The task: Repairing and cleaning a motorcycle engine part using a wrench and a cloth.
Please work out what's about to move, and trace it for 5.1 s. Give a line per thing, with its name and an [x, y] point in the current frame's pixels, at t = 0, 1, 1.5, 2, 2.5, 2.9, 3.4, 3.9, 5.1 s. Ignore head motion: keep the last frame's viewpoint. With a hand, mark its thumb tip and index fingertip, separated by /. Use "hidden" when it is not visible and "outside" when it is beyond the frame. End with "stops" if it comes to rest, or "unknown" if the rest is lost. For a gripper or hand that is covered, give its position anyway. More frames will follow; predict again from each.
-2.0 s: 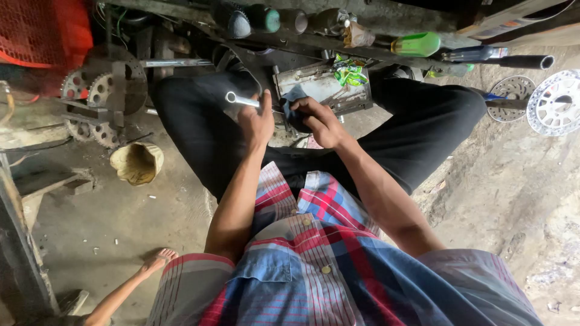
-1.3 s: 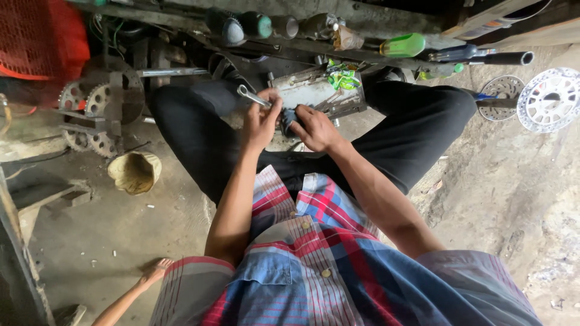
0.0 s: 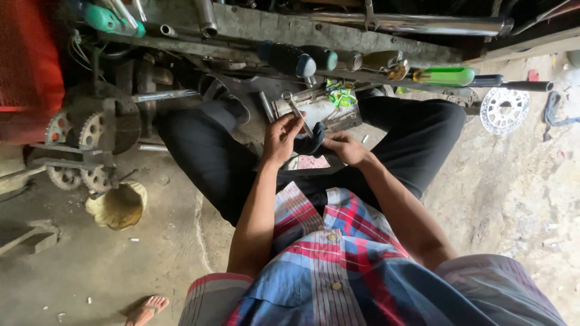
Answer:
silver combination wrench: [299, 115] [317, 126] [338, 108] [344, 118] [337, 140] [318, 153] [319, 151] [311, 145] [317, 131]
dark blue-grey cloth: [310, 140] [316, 149] [318, 130] [316, 137] [326, 128] [313, 133] [327, 124] [349, 130] [335, 140]
left hand: [301, 121]/[305, 114] [317, 126]/[320, 119] [316, 134]/[309, 141] [318, 149]/[320, 156] [310, 157]/[314, 167] [308, 159]/[313, 158] [297, 175]/[301, 171] [278, 169]/[278, 161] [323, 139]/[315, 127]
right hand: [322, 140]/[315, 148] [327, 153]/[321, 152] [331, 137]/[325, 133] [328, 149]/[324, 145] [349, 133]/[342, 130] [327, 149]/[324, 148] [354, 130]/[355, 131] [358, 123]/[356, 115] [339, 132]/[343, 119]

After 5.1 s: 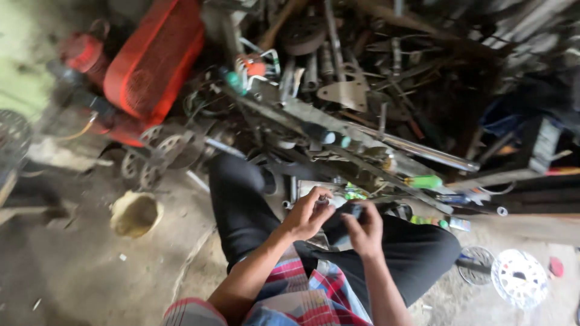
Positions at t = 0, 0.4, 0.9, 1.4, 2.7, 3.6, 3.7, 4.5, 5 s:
silver combination wrench: [331, 204] [335, 204] [325, 203] [328, 203] [330, 205] [326, 198] [323, 199] [321, 202] [304, 189]
dark blue-grey cloth: [343, 220] [348, 212] [337, 213] [331, 234] [332, 216] [340, 212] [343, 214] [344, 223] [328, 219]
left hand: [333, 208]/[330, 198] [342, 213]/[340, 201] [338, 214]/[338, 198] [339, 213]/[339, 202] [329, 212]/[339, 197] [330, 202]/[321, 202] [320, 192]/[310, 195] [310, 186]/[305, 188] [309, 191]/[309, 193]
right hand: [348, 214]/[354, 205] [339, 217]/[349, 207] [345, 219]/[350, 217] [337, 221]/[332, 214] [331, 220]/[325, 211] [336, 224]/[333, 215] [339, 226]/[335, 216] [344, 232]/[339, 224] [328, 225]/[326, 218]

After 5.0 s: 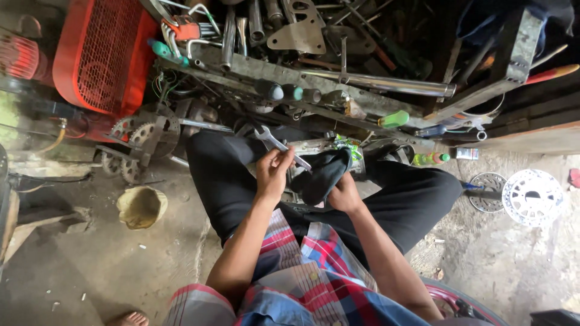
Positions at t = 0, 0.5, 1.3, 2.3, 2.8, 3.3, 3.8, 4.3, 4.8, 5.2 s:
silver combination wrench: [286, 150] [291, 154] [293, 154] [293, 168] [279, 152] [288, 154] [290, 157] [287, 157] [299, 158] [306, 159]
dark blue-grey cloth: [322, 176] [326, 180] [325, 182] [333, 162] [334, 167] [330, 165] [324, 167] [325, 167] [313, 192] [309, 189]
left hand: [292, 151]/[293, 153] [293, 151]/[295, 154] [290, 154]/[289, 140] [304, 165]/[295, 163] [286, 150]/[282, 150] [290, 150]/[291, 155] [292, 151]/[288, 151] [290, 154]/[288, 152] [307, 163]/[304, 153] [309, 155]/[309, 154]
right hand: [324, 182]/[319, 175] [329, 180]/[326, 173] [338, 167]/[313, 159] [319, 175]/[314, 169] [336, 173]/[335, 161] [327, 172]/[326, 169] [323, 170]/[322, 158] [327, 170]/[324, 164] [318, 191]/[313, 190] [311, 190]/[308, 190]

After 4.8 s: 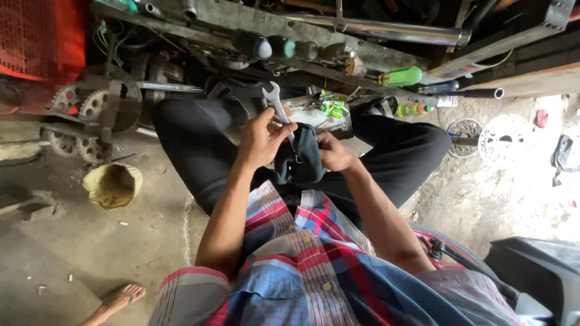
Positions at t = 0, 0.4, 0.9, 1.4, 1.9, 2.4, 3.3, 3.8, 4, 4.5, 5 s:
silver combination wrench: [285, 121] [293, 122] [313, 127] [320, 140] [308, 139] [300, 143] [298, 150] [286, 141] [287, 139] [274, 138] [274, 134]
dark blue-grey cloth: [301, 156] [296, 153] [310, 134] [323, 140] [326, 136] [339, 127] [329, 138] [330, 126] [334, 120] [313, 139] [298, 145]
left hand: [294, 125]/[289, 114] [297, 117]/[296, 115] [295, 159]/[288, 162] [289, 163]/[298, 173] [284, 159]/[284, 172] [270, 155]/[269, 175] [274, 164]/[271, 164] [259, 149]/[257, 151] [262, 148]/[262, 152] [251, 129]/[251, 142] [248, 109]/[248, 106]
right hand: [306, 154]/[301, 153] [299, 154]/[296, 154] [312, 137]/[309, 134] [332, 132]/[325, 125] [335, 129]/[330, 123] [350, 127]/[335, 118] [339, 132]/[332, 128] [327, 137]/[327, 130] [330, 135]/[326, 129] [312, 149]/[309, 137] [307, 153]/[302, 145]

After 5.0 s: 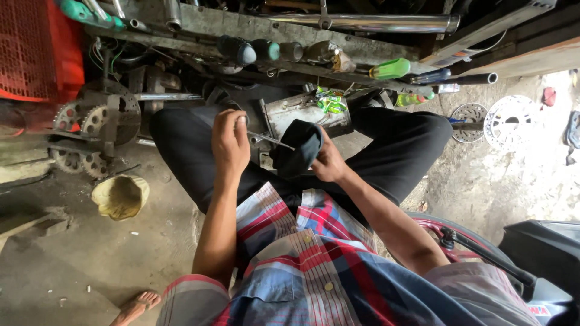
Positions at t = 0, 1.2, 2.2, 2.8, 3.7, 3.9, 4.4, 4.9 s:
silver combination wrench: [270, 139] [250, 124] [274, 144] stops
dark blue-grey cloth: [296, 149] [314, 130] [302, 137] [298, 135] [295, 133] [294, 131] [293, 137] [288, 145]
left hand: [242, 117]/[242, 114] [221, 110]/[224, 129] [273, 140]/[256, 151] [271, 142]/[257, 155] [272, 143]/[257, 157] [266, 141]/[255, 151] stops
right hand: [306, 156]/[300, 149] [320, 136]/[315, 125] [316, 155]/[315, 143] [311, 151]/[304, 142] [307, 151]/[300, 142] [304, 149]/[300, 141] [305, 150]/[300, 144] [299, 148]/[296, 137]

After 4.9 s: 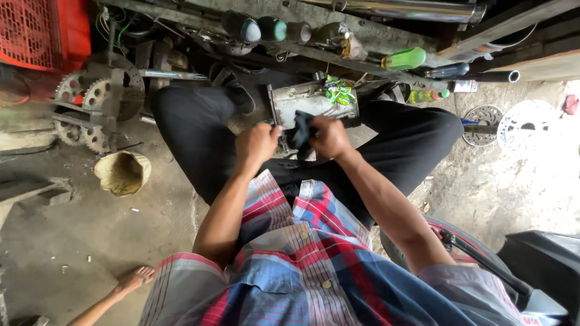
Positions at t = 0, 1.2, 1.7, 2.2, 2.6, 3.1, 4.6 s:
silver combination wrench: [285, 133] [275, 125] [287, 128] [293, 127] [282, 119] [288, 123] [289, 129]
dark blue-grey cloth: [301, 133] [343, 107] [347, 105] [350, 105] [349, 106] [344, 104] [331, 104]
left hand: [281, 127]/[269, 139] [260, 129]/[256, 148] [275, 131]/[271, 150] [282, 129]/[275, 147] [267, 132]/[266, 150] [272, 132]/[271, 153] [272, 132]/[260, 149]
right hand: [311, 138]/[310, 126] [369, 104]/[351, 93] [377, 100]/[356, 87] [372, 104]/[354, 87] [373, 100]/[359, 86] [362, 95]/[348, 87] [328, 119]/[328, 104]

